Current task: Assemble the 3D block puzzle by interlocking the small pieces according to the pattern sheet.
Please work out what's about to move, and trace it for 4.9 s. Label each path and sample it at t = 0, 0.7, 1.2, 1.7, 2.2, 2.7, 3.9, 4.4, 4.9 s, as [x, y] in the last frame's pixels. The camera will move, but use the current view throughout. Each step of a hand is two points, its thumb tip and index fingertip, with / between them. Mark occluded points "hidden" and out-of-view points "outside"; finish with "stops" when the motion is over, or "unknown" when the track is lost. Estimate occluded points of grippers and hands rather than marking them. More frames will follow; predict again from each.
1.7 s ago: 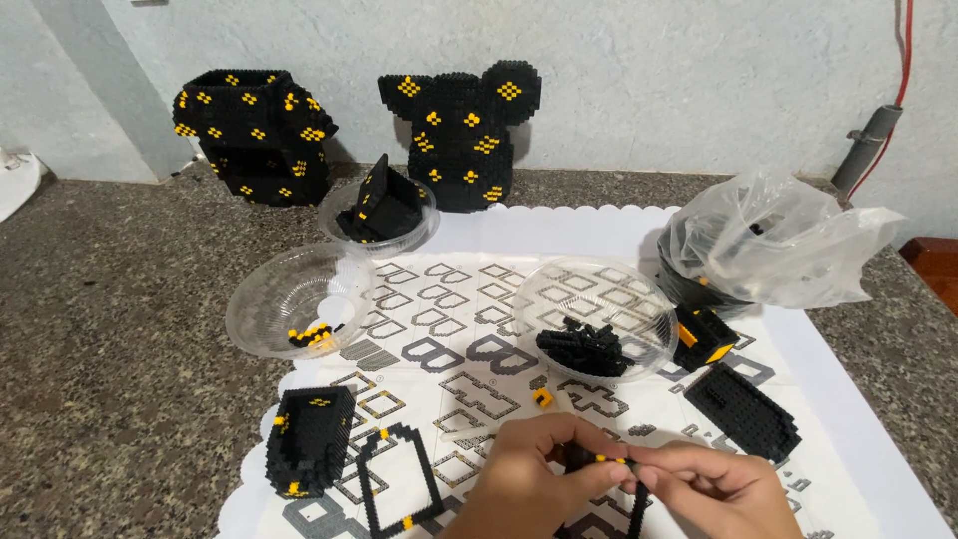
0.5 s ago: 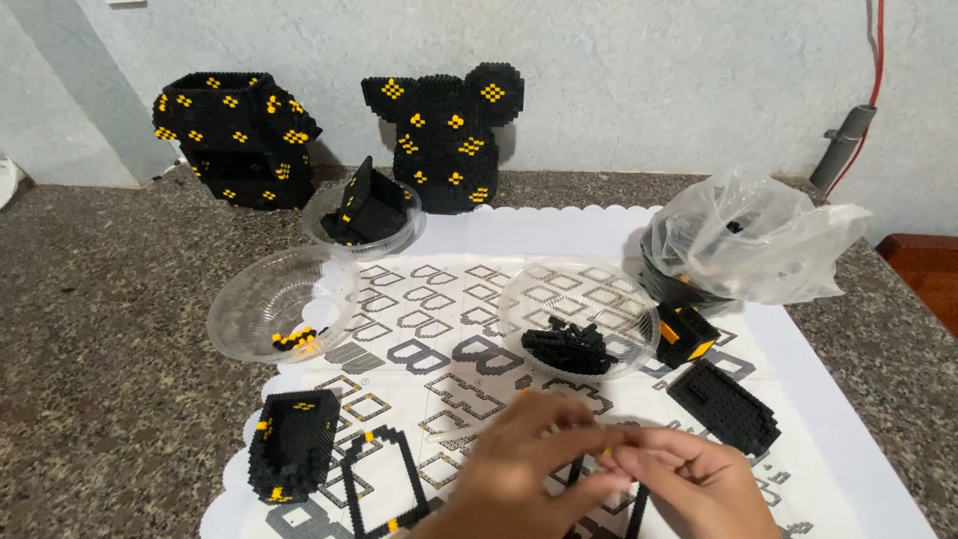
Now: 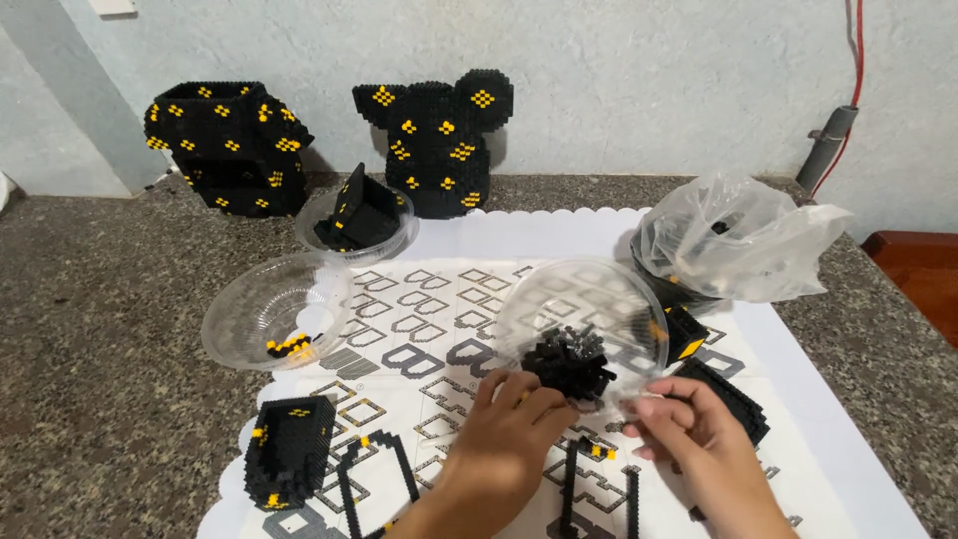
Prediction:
clear plastic bowl of black bricks: [582, 334] [572, 339] [569, 340] [571, 338] [563, 341] stops
left hand: [534, 429]/[573, 411] [593, 437]/[575, 391] [574, 420]/[562, 371] [569, 420]/[552, 372] [581, 428]/[558, 383] [559, 406]/[555, 404] [558, 399]/[559, 376] [539, 379]/[544, 353] [529, 398]/[542, 391]
right hand: [647, 403]/[648, 394] [629, 417]/[619, 387] [627, 417]/[617, 388] [627, 422]/[616, 393] [622, 417]/[612, 392] [616, 416]/[603, 393] [612, 416]/[600, 390] [611, 419]/[599, 395] [607, 422]/[596, 399]

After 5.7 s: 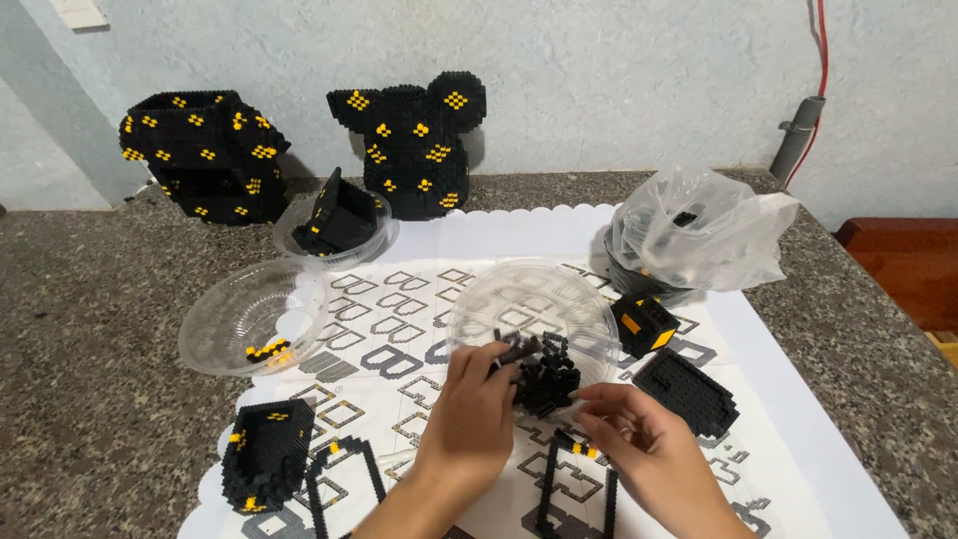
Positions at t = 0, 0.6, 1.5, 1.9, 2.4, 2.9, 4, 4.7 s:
translucent plastic bag of bricks: [698, 231] [698, 231] [698, 231] [698, 231] [698, 231] [698, 231] [692, 219] [673, 236]
left hand: [511, 388]/[515, 373] [490, 366]/[492, 328] [495, 391]/[497, 395] [496, 402]/[512, 393] [493, 407]/[503, 355] [547, 421]/[547, 399] [543, 420]/[542, 399] [536, 422]/[540, 414]
right hand: [587, 423]/[575, 400] [583, 423]/[575, 403] [581, 424]/[573, 402] [581, 424]/[572, 401] [579, 425]/[571, 401] [651, 383]/[636, 370] [652, 266]/[691, 189] [714, 251]/[700, 258]

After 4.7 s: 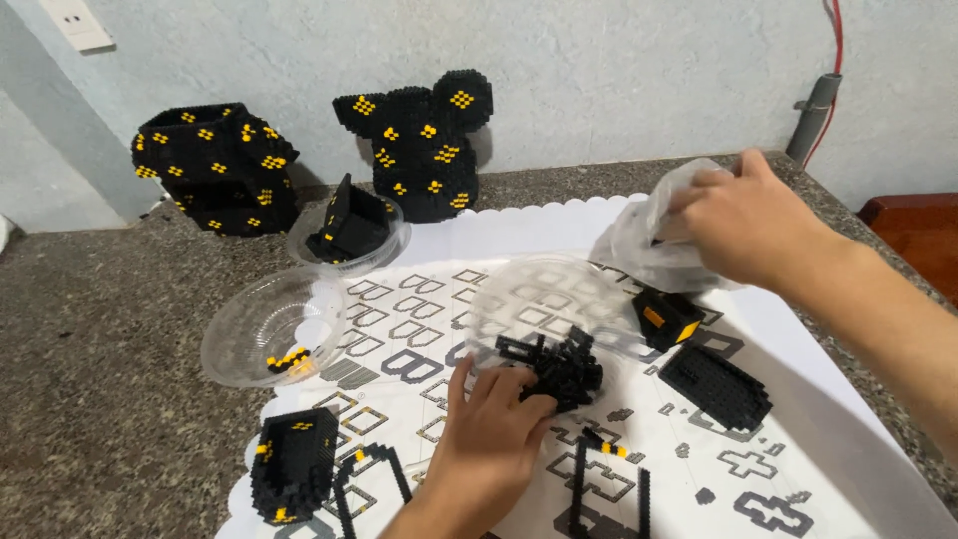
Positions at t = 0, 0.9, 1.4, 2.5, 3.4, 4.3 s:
clear plastic bowl of black bricks: [552, 334] [548, 335] [545, 336] [541, 336] [563, 352] [538, 355]
translucent plastic bag of bricks: [678, 225] [685, 232] [680, 238] [692, 223] [699, 220] [699, 220]
handful of black bricks: hidden [667, 238] [655, 248] [674, 195] hidden hidden
left hand: [546, 420]/[550, 411] [554, 428]/[549, 427] [559, 433]/[553, 438] [544, 425]/[570, 425] [576, 438]/[558, 436] [546, 409]/[556, 370]
right hand: [721, 238]/[707, 246] [682, 259]/[693, 264] [658, 258]/[662, 264] [652, 162]/[624, 189] [642, 367]/[656, 338] [593, 417]/[600, 361]

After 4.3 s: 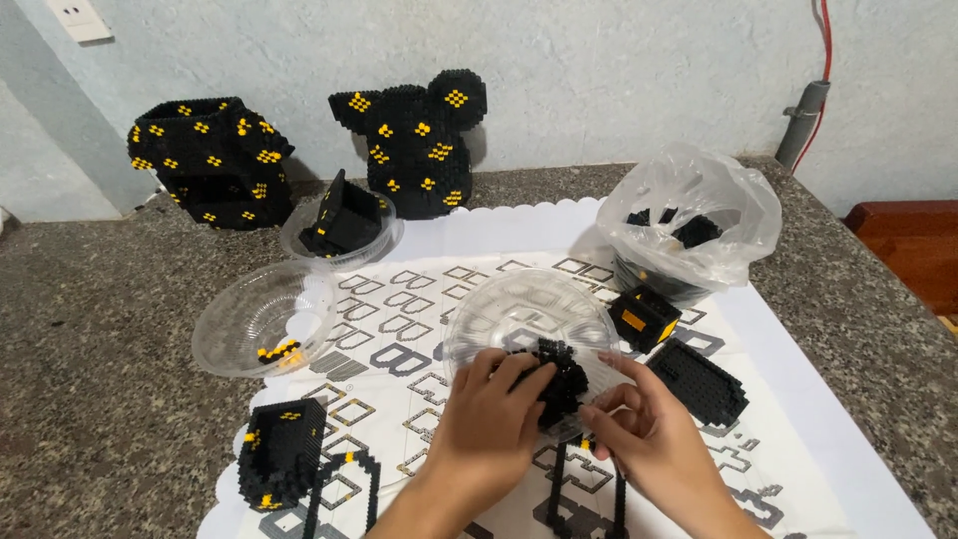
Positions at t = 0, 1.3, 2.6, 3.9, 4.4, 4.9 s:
clear plastic bowl of black bricks: [533, 352] [528, 351] [502, 336] stops
small black brick: hidden hidden [624, 387] [598, 428] stops
left hand: [539, 405]/[550, 367] [566, 391]/[565, 372] [567, 462]/[589, 421] [571, 417]/[573, 410] stops
right hand: [586, 414]/[594, 359] [618, 395]/[609, 355] [642, 390]/[615, 377] [611, 435]/[592, 419] stops

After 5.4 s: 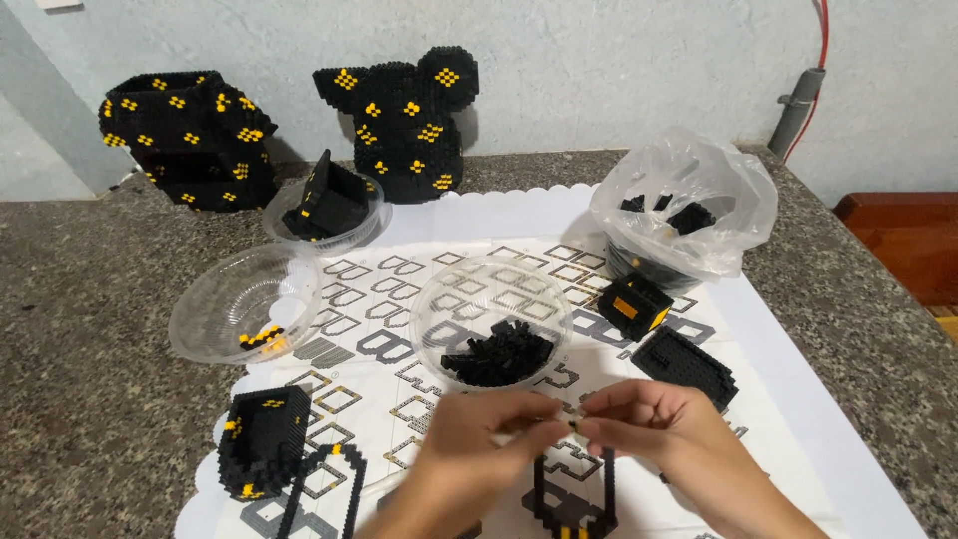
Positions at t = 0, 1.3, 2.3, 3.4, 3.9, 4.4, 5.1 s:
black and yellow brick frame: [575, 482] [572, 494] [566, 491] [563, 489] [561, 489] [564, 491] [593, 491]
white brick separator tool: hidden hidden [567, 415] [550, 450] [543, 438] [531, 436] [535, 463]
left hand: [568, 430]/[565, 405] [556, 448]/[542, 451] [548, 424]/[550, 428] [534, 459]/[523, 469] [526, 441]/[524, 461] [518, 438]/[511, 458] [520, 466]/[514, 479]
right hand: [584, 428]/[577, 413] [567, 447]/[563, 439] [603, 501]/[565, 441] [600, 499]/[557, 422] [609, 495]/[557, 421] [605, 495]/[557, 418] [606, 519]/[558, 418]

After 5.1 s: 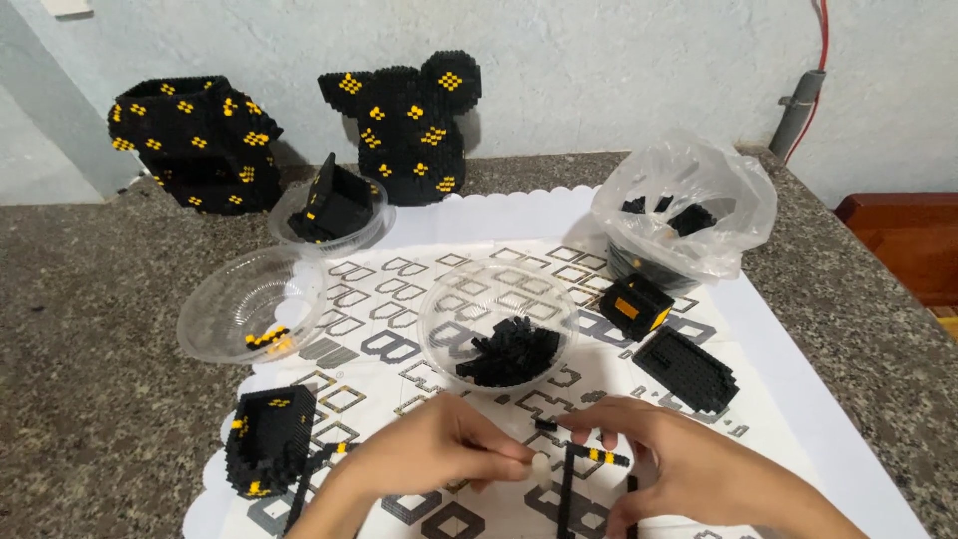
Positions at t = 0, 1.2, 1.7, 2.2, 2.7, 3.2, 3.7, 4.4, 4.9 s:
black and yellow brick frame: [597, 497] [566, 505] [568, 501] [564, 502] [561, 496] [563, 495] stops
clear plastic bowl of black bricks: [498, 325] [498, 325] [498, 325] [498, 325] [498, 325] [498, 325] [495, 346] [507, 353] [510, 355]
white brick separator tool: [539, 469] [575, 435] [577, 451] [567, 454] [530, 468] [502, 467] [494, 482] stops
left hand: [525, 472]/[518, 485] [566, 444]/[585, 442] [573, 463]/[577, 456] [551, 463]/[568, 457] [519, 473]/[524, 473] [503, 454]/[497, 461] [496, 423]/[498, 382] [516, 411]/[508, 403] [509, 378]/[506, 349]
right hand: [611, 525]/[562, 424] [619, 522]/[562, 404] [603, 532]/[563, 404] [600, 532]/[556, 405] [603, 526]/[552, 415] [569, 462]/[548, 419] [565, 429]/[556, 419] [566, 410]/[572, 442] [563, 414]/[568, 443]

